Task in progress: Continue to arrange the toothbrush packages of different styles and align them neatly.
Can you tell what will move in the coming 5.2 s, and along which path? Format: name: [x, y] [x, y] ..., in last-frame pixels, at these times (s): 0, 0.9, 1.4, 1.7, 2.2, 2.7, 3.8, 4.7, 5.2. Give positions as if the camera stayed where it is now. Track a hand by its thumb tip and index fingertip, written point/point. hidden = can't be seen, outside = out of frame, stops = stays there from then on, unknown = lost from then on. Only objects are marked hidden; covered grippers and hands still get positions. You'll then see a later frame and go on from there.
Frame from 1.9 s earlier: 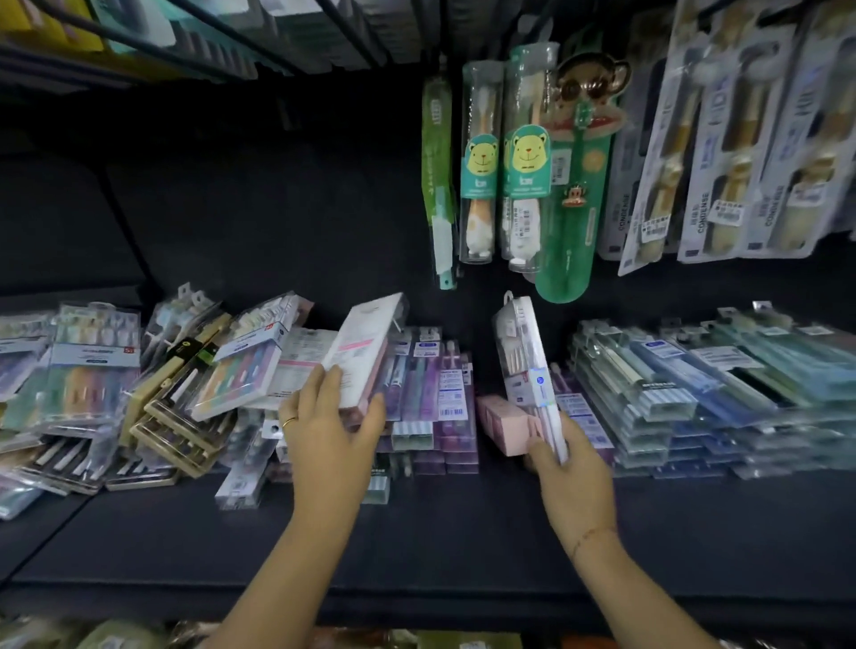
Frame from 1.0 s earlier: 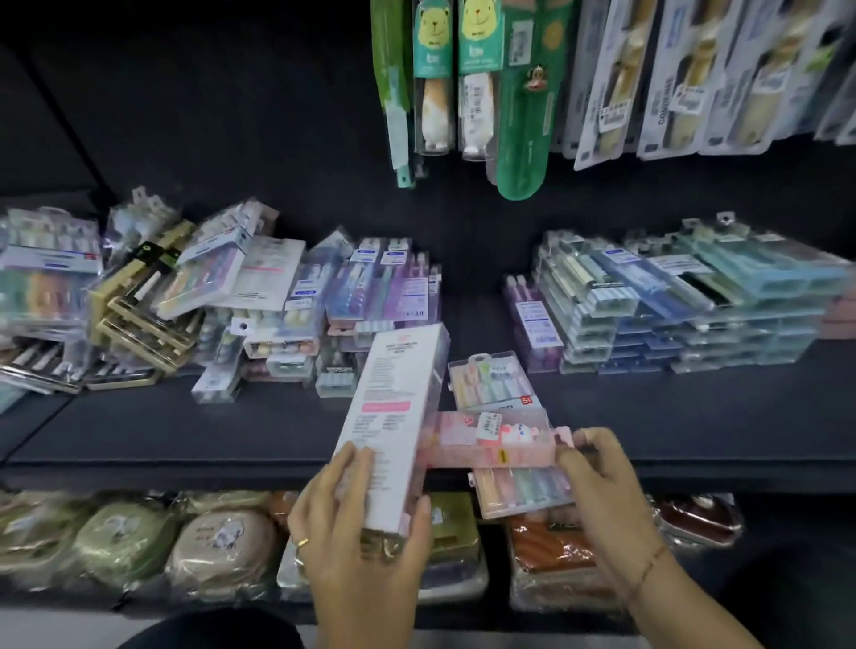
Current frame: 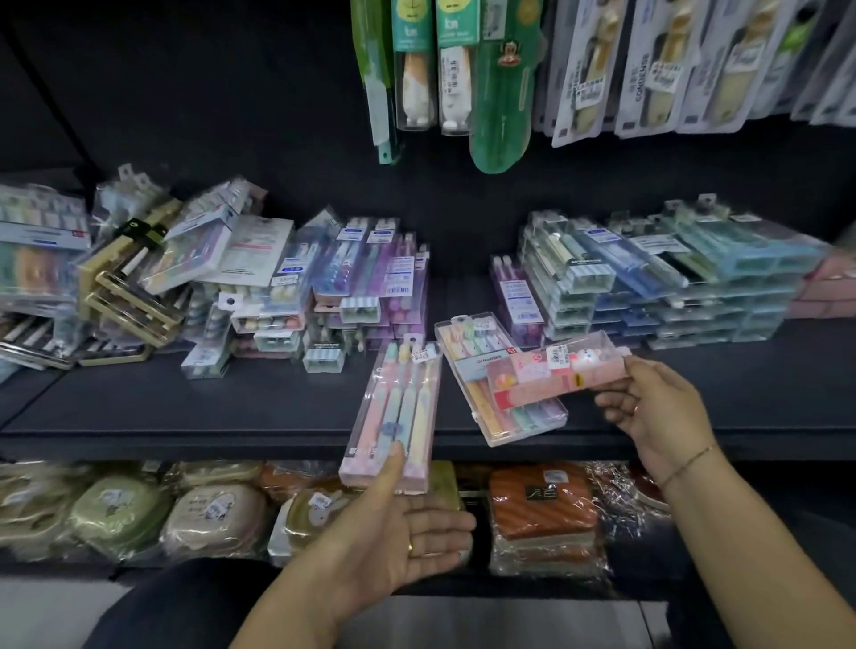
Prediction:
pink four-toothbrush pack: [395, 415] [412, 378] stops
small pink toothbrush box: [558, 371] [758, 315] outside outside [828, 247] [825, 243] [807, 237] stops
blue twin toothbrush pack: [341, 257] [341, 257] hidden hidden hidden hidden [367, 225] [459, 282] [460, 290]
purple twin toothbrush pack: [373, 260] [373, 260] [373, 260] [373, 260] [373, 260] [373, 260] [373, 260] [511, 293] [522, 281]
left hand: [404, 441]/[455, 505] [760, 319]/[689, 304] outside outside [852, 261]/[804, 260] [836, 264]/[802, 254] [427, 259]/[391, 244] [458, 310]/[441, 282] [459, 323]/[438, 286]
right hand: [625, 355]/[613, 360] [851, 258]/[848, 280] outside outside outside/[846, 236] [831, 262]/outside [516, 263]/[513, 257] [514, 305]/[514, 311] [536, 326]/[535, 319]

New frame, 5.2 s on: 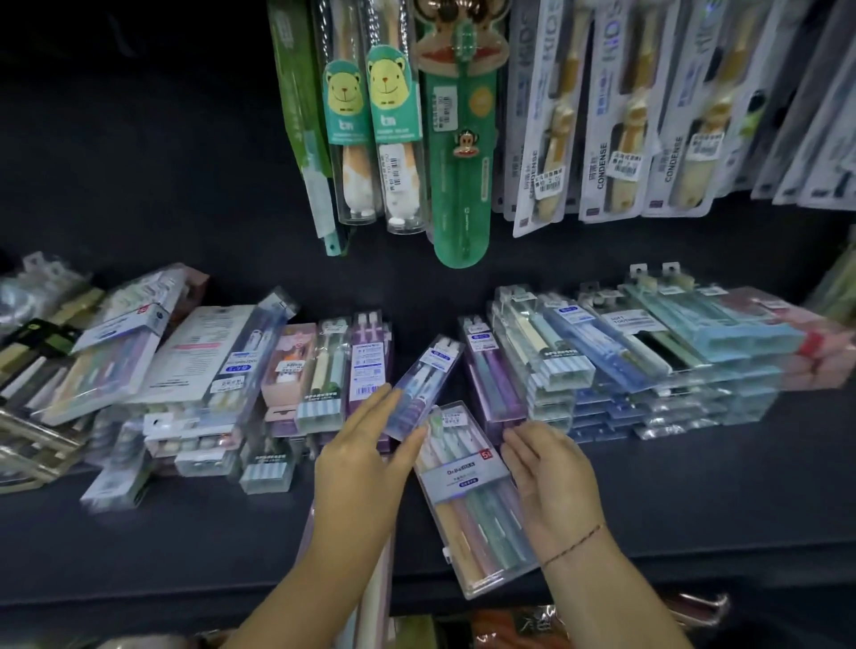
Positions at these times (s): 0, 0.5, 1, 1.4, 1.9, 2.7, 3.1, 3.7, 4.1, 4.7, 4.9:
pink four-toothbrush pack: [372, 589] [372, 589] [372, 589] [372, 589] [372, 589] [372, 589] [372, 589] [372, 589] [339, 615] outside outside
multicolor toothbrush pack with label band: [473, 495] [473, 495] [473, 495] [473, 495] [473, 495] [473, 495] [473, 495] [473, 495] [473, 490] [475, 500] [489, 526]
blue twin toothbrush pack: [423, 388] [475, 353] [600, 360] [581, 352] [566, 335] stops
purple twin toothbrush pack: [492, 372] [489, 360] [485, 349] [485, 349] [485, 349] [485, 349] [485, 349] hidden hidden hidden hidden
purple toothbrush pack with large white label: [369, 364] [369, 364] [369, 364] [369, 364] [369, 364] [372, 372] [498, 366] stops
left hand: [423, 433]/[396, 388] [474, 446]/[458, 408] [572, 330]/[526, 305] [560, 341]/[518, 308] [573, 343]/[525, 309] [376, 427]/[344, 368] [384, 439]/[365, 387] [346, 495]/[317, 502] [324, 592]/[312, 632] outside/[374, 648] outside
right hand: [511, 430]/[510, 421] [470, 417]/[451, 414] [648, 390]/[637, 374] [618, 378]/[618, 382] [597, 386]/[613, 348] [367, 396]/[375, 414] [510, 388]/[495, 412] [530, 549]/[536, 594] [484, 541]/[434, 629] [487, 554]/[449, 628] [509, 600]/[489, 620]

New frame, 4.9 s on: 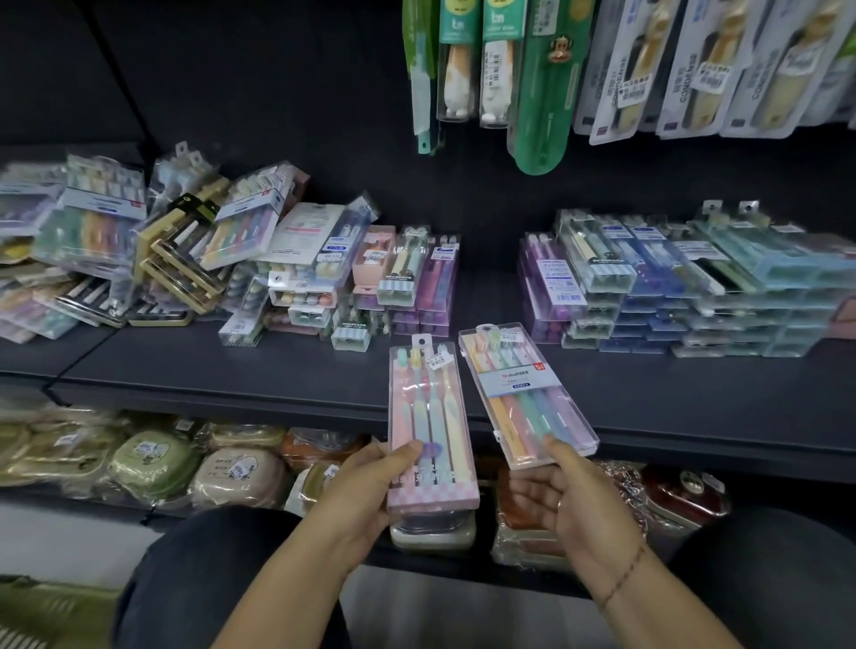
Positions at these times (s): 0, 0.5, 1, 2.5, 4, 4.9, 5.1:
pink four-toothbrush pack: [429, 426] [439, 465] [270, 264] [263, 223] stops
multicolor toothbrush pack with label band: [526, 393] [458, 426] [279, 253] [254, 192] stops
small pink toothbrush box: [374, 256] [374, 256] [374, 256] [389, 250] outside outside outside
left hand: [432, 453]/[427, 454] [450, 415]/[469, 437] [268, 262]/[279, 263] [344, 246]/[336, 224] [849, 279]/[842, 225] [776, 255]/[754, 211] [536, 249]/[507, 231]
right hand: [535, 436]/[517, 450] [466, 478]/[452, 494] [428, 336]/[428, 348] [362, 263]/[375, 194] outside outside [626, 250]/[612, 247]

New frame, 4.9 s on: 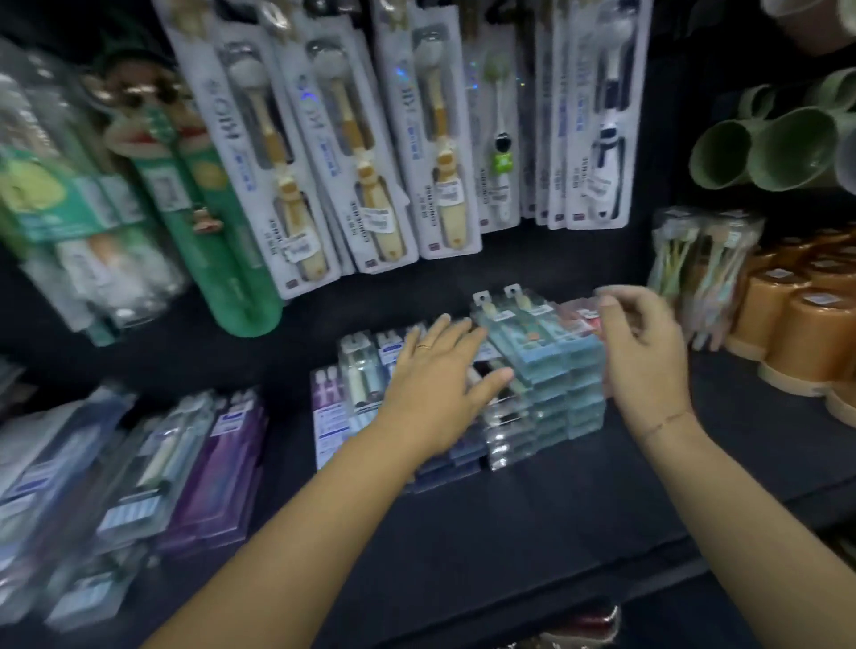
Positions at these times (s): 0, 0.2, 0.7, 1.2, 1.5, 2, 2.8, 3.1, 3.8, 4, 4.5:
small pink toothbrush box: [605, 318] [623, 318] stops
stack of purple twin toothbrush packs: [217, 471] [212, 470] [200, 468] [205, 472] [211, 478] [221, 516] [205, 515] [124, 500] stops
gray-green toothbrush pack with striped end: [158, 468] [158, 468] [158, 468] [158, 468] [158, 468] [158, 468] [158, 468] [158, 468] [179, 477] [213, 447] [342, 384]
left hand: [509, 365]/[487, 316] [256, 435]/[244, 404] [146, 521]/[144, 476] [121, 534]/[120, 485] [142, 540]/[105, 493] [172, 554]/[139, 533] [183, 552]/[169, 525] [156, 555]/[138, 535] [143, 555]/[153, 531] [154, 537]/[179, 494] [346, 463]/[324, 402]
right hand: [603, 297]/[592, 293] [324, 435]/[315, 429] [171, 568]/[187, 467] [212, 537]/[218, 458] [245, 530]/[243, 459] [266, 572]/[291, 482] [298, 539]/[318, 550] [220, 565]/[236, 583] [146, 528]/[185, 460] [191, 518]/[229, 446] [325, 425]/[364, 364]

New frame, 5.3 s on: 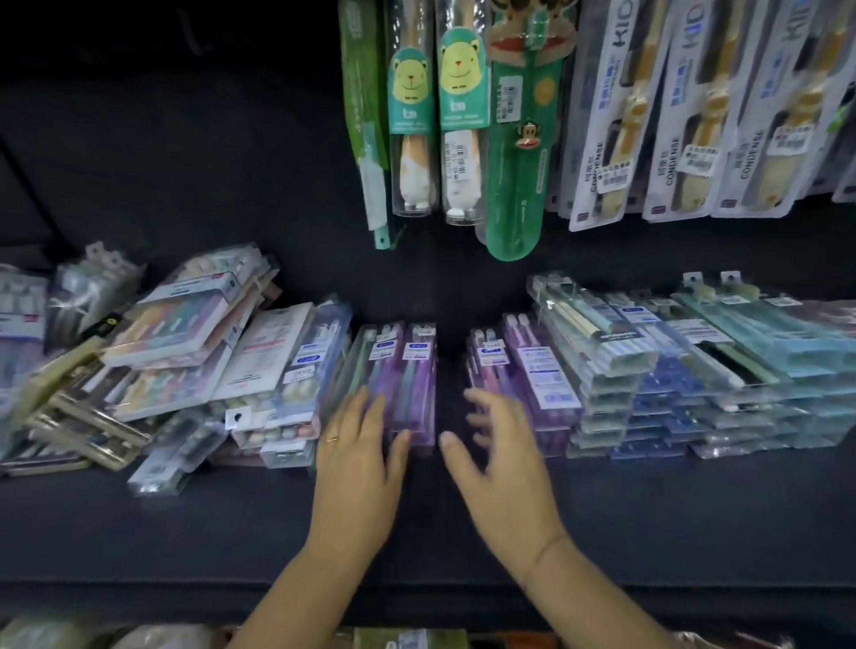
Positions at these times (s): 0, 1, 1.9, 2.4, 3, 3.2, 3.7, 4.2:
purple twin toothbrush pack: [416, 379] [462, 382] [466, 385] [450, 371] [461, 374] [468, 394] [469, 393] [462, 392]
purple twin toothbrush pack: [383, 368] [390, 377] [431, 382] [477, 370] [499, 360] stops
left hand: [404, 431]/[379, 397] [397, 447]/[384, 403] [439, 433]/[438, 417] [478, 413]/[473, 397] [488, 402]/[483, 333] [439, 392]/[438, 353] [468, 448]/[446, 375] [434, 478]/[437, 433]
right hand: [445, 427]/[459, 386] [485, 503]/[453, 433] [470, 451]/[468, 405] [469, 476]/[469, 420] [504, 459]/[500, 449] [482, 420]/[465, 447] [483, 412]/[473, 435] [469, 436]/[459, 448]

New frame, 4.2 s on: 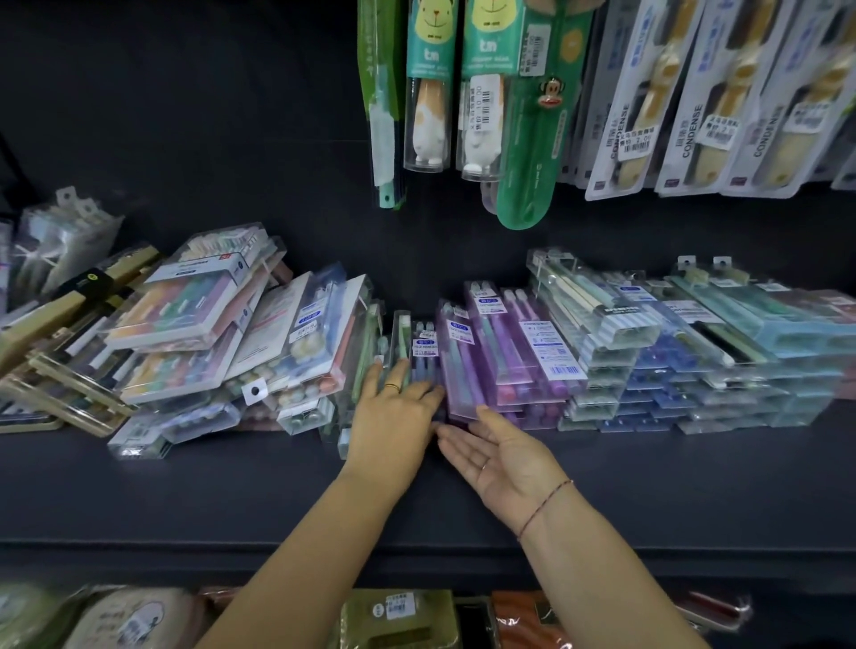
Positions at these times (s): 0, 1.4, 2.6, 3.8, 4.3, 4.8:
purple twin toothbrush pack: [461, 361] [465, 406] [465, 406] [465, 406] hidden hidden
purple twin toothbrush pack: [425, 355] [421, 386] [462, 350] stops
clear pack of green and white toothbrushes: [401, 341] [384, 364] [394, 375] [394, 375] [394, 375] hidden
gray-green toothbrush pack with striped end: hidden hidden hidden [371, 376] [382, 400] [414, 363]
clear pack of green and white toothbrushes: [365, 348] [361, 354] [362, 360] [350, 316] [330, 312] [333, 315]
left hand: [427, 447]/[430, 404] [369, 453]/[381, 417] [385, 411]/[379, 394] [335, 372]/[321, 340] [338, 369]/[315, 338] [345, 372]/[319, 346]
right hand: [467, 405]/[455, 417] [399, 431]/[431, 390] [484, 394]/[496, 394] [322, 453]/[333, 397] [391, 447]/[385, 424] [395, 431]/[410, 400]

